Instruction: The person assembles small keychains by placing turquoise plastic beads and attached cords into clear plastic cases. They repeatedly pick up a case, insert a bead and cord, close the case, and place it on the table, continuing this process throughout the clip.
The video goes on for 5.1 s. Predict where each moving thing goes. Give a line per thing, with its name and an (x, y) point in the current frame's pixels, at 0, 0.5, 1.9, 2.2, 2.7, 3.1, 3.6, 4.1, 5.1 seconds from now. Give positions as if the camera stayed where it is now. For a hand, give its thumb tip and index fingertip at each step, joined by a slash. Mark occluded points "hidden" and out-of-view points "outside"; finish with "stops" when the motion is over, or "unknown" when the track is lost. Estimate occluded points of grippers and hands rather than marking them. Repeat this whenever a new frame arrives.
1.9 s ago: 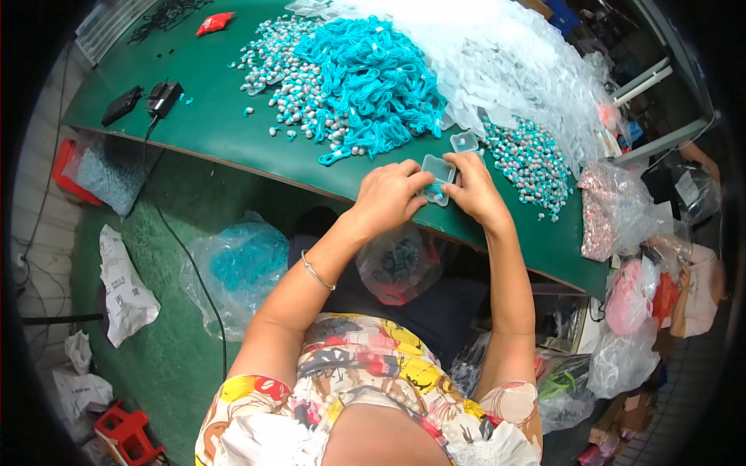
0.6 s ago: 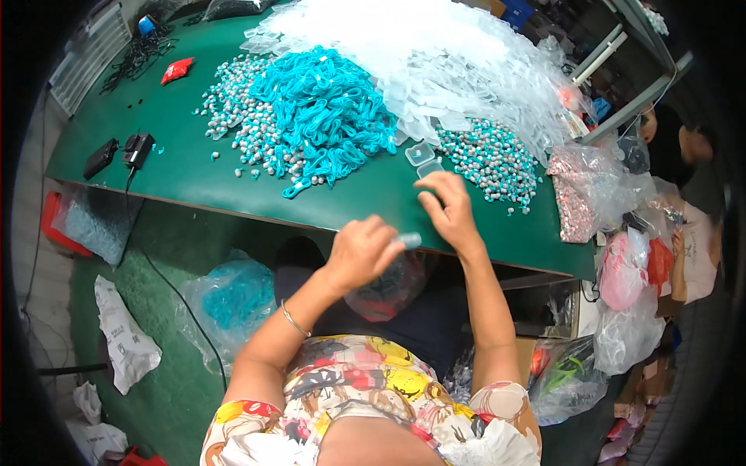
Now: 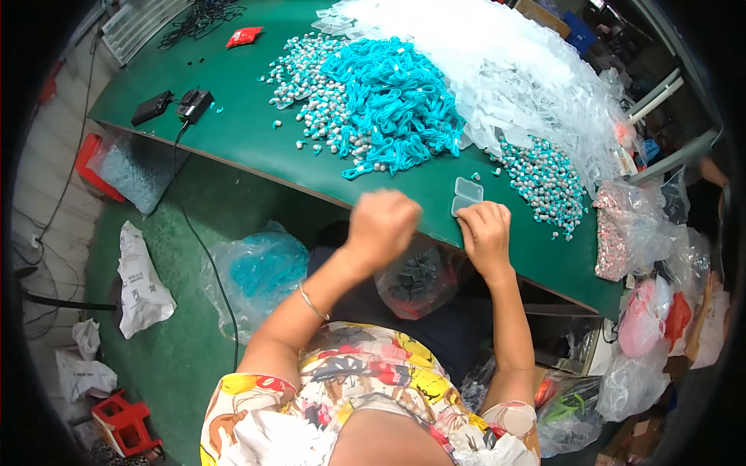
turquoise coiled cord: hidden hidden hidden hidden hidden hidden hidden (469, 160) (462, 214)
left hand: (412, 218)/(414, 215) (379, 170)/(379, 166) (451, 213)/(460, 207) (451, 218)/(459, 211) (454, 219)/(459, 215) (455, 226)/(463, 213) (453, 228)/(456, 203) stops
right hand: (461, 219)/(461, 215) (489, 202)/(490, 197) (465, 218)/(470, 210) (464, 219)/(469, 212) (465, 219)/(469, 213) (464, 220)/(469, 214) (465, 173)/(469, 168) (476, 172)/(478, 164) (479, 212)/(472, 203)

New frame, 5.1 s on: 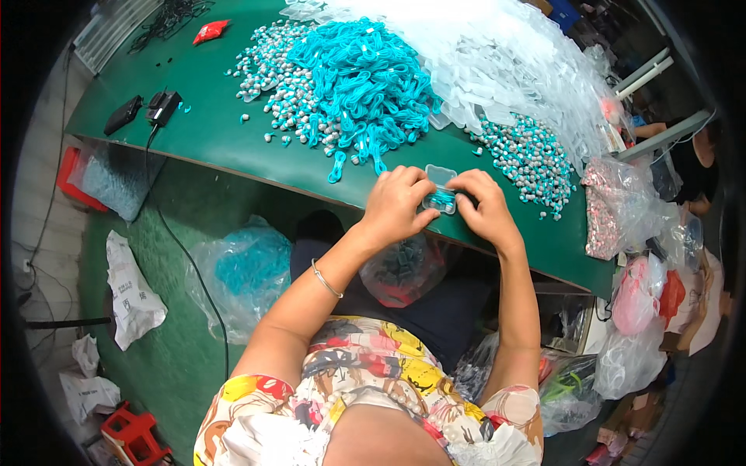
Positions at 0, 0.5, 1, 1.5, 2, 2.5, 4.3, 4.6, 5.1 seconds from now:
clear plastic case: hidden hidden hidden (472, 126) (439, 189) (434, 194) stops
left hand: (434, 214)/(432, 191) (437, 210)/(436, 179) (432, 194)/(424, 193) (436, 273)/(431, 264) (350, 168)/(349, 158) (354, 165)/(354, 162) (424, 199)/(427, 188) (420, 190)/(422, 182) (424, 196)/(425, 184)
right hand: (460, 194)/(452, 185) (452, 204)/(453, 186) (438, 189)/(436, 190) (464, 132)/(471, 124) (440, 212)/(443, 203) (480, 162)/(483, 151) (446, 201)/(444, 192) (430, 190)/(425, 177) (461, 197)/(461, 187)

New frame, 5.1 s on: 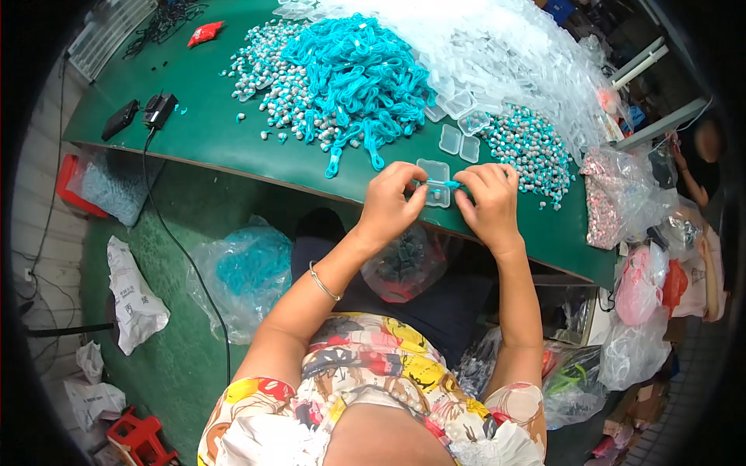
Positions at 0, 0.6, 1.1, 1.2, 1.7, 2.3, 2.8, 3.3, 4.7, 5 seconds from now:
clear plastic case: (434, 184) (435, 183) (430, 183) (431, 183) (431, 181) (431, 192) (430, 196) (427, 191) (429, 195) (428, 209)
turquoise coiled cord: (451, 184) (447, 179) (430, 191) (428, 189) (435, 190) (432, 193) (430, 194) (427, 188) (429, 193) (428, 208)
left hand: (423, 189)/(423, 177) (432, 204)/(433, 188) (430, 206)/(433, 181) (429, 205)/(429, 178) (425, 205)/(424, 185) (427, 205)/(426, 163) (421, 207)/(423, 180) (412, 205)/(406, 189) (419, 201)/(420, 181) (418, 214)/(417, 199)
right hand: (460, 189)/(460, 179) (451, 190)/(454, 178) (441, 187)/(441, 178) (438, 189)/(438, 181) (447, 174)/(445, 157) (450, 192)/(450, 180) (442, 209)/(443, 192) (437, 205)/(440, 183) (434, 204)/(437, 183) (429, 216)/(434, 200)

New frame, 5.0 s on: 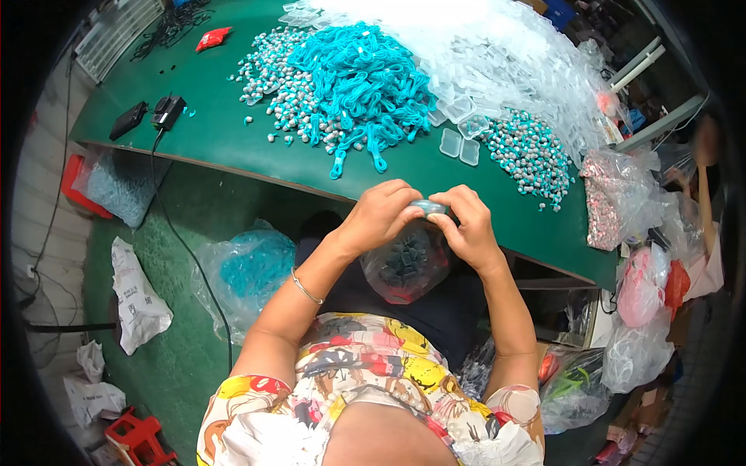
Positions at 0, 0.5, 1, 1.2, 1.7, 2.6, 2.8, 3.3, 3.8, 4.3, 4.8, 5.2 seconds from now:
clear plastic case: (429, 209) (430, 229) hidden hidden hidden hidden hidden hidden hidden hidden hidden hidden
clear plastic case: (459, 148) (459, 148) (453, 170) (452, 175) (441, 179) (441, 179) (441, 179) (441, 179) (442, 178) (439, 174) stops
turquoise coiled cord: (429, 209) (430, 229) hidden hidden hidden hidden hidden hidden hidden hidden hidden hidden
left hand: (419, 214)/(418, 200) (417, 232)/(423, 218) (412, 275)/(412, 268) (423, 254)/(425, 246) (362, 149)/(360, 144) (363, 150)/(366, 140) (377, 155)/(382, 145) (429, 188)/(431, 180) (431, 188)/(435, 183) (433, 188)/(434, 181) (434, 170)/(437, 155) (418, 175)/(424, 163)
right hand: (431, 216)/(435, 200) (459, 178)/(464, 157) (451, 187)/(451, 177) (442, 191)/(444, 181) (464, 171)/(464, 163) (485, 149)/(487, 141) (486, 143)/(489, 131) (472, 163)/(477, 153) (467, 156)/(465, 150) (465, 154)/(466, 145) (458, 164)/(458, 159) (435, 169)/(432, 163)

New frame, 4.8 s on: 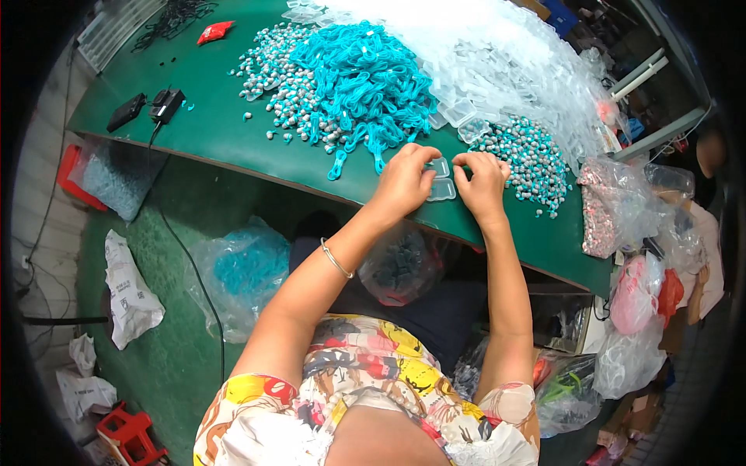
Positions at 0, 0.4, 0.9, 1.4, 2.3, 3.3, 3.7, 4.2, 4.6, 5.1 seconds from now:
clear plastic case: (439, 179) (435, 178) (435, 178) (435, 178) (435, 178) (435, 178) (433, 179) (432, 180) (427, 196) (424, 188)
turquoise coiled cord: (378, 158) (378, 158) (378, 158) (378, 158) (378, 158) (378, 158) (378, 158) (378, 158) (380, 160) (426, 159)
turquoise and gray bead: hidden (425, 174) (443, 171) (440, 186) (441, 191) (447, 189) hidden hidden hidden hidden
left hand: (434, 174)/(437, 159) (417, 178)/(424, 166) (436, 182)/(433, 170) (435, 188)/(438, 182) (435, 190)/(435, 180) (428, 194)/(431, 168) (430, 205)/(432, 178) (426, 205)/(429, 183) (418, 210)/(421, 186) (417, 212)/(419, 189)
right hand: (457, 168)/(457, 164) (434, 172)/(431, 166) (448, 175)/(446, 166) (447, 189)/(444, 181) (441, 201)/(441, 184) (449, 197)/(449, 184) (449, 194)/(450, 187) (447, 193)/(447, 189) (387, 165)/(397, 163) (437, 169)/(437, 162)

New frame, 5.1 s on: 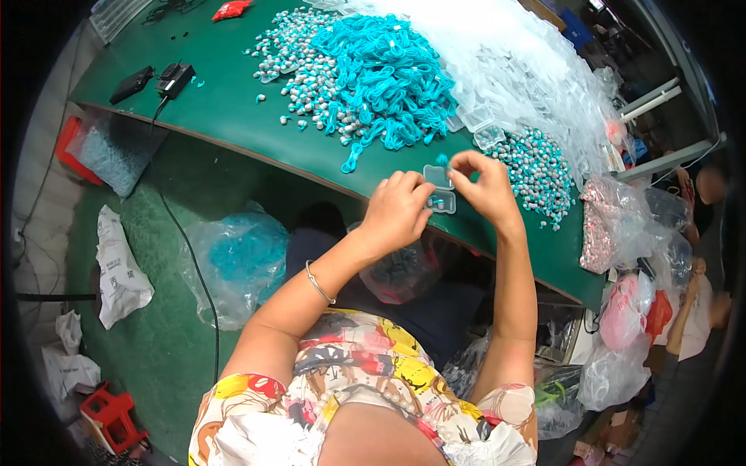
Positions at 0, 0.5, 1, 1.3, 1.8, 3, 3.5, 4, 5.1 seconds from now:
clear plastic case: (439, 190) (438, 188) (442, 192) (442, 202) (445, 214) hidden hidden hidden hidden
clear plastic case: hidden (493, 139) (493, 139) (493, 139) (493, 139) (493, 139) (487, 145) (479, 161) (450, 186)
turquoise coiled cord: (443, 161) (436, 196) (441, 200) (442, 203) (446, 214) hidden hidden hidden hidden
left hand: (426, 212)/(431, 190) (424, 211)/(429, 186) (424, 210)/(434, 182) (427, 205)/(438, 179) (434, 214)/(429, 206) (348, 147)/(348, 136) (421, 170)/(426, 169) (429, 179)/(432, 172) (429, 205)/(432, 191)
right hand: (451, 171)/(452, 165) (447, 199)/(447, 195) (450, 188)/(457, 174) (448, 210)/(453, 191) (457, 168)/(457, 164) (495, 131)/(491, 118) (487, 149)/(489, 132) (484, 163)/(484, 156) (448, 206)/(447, 200)

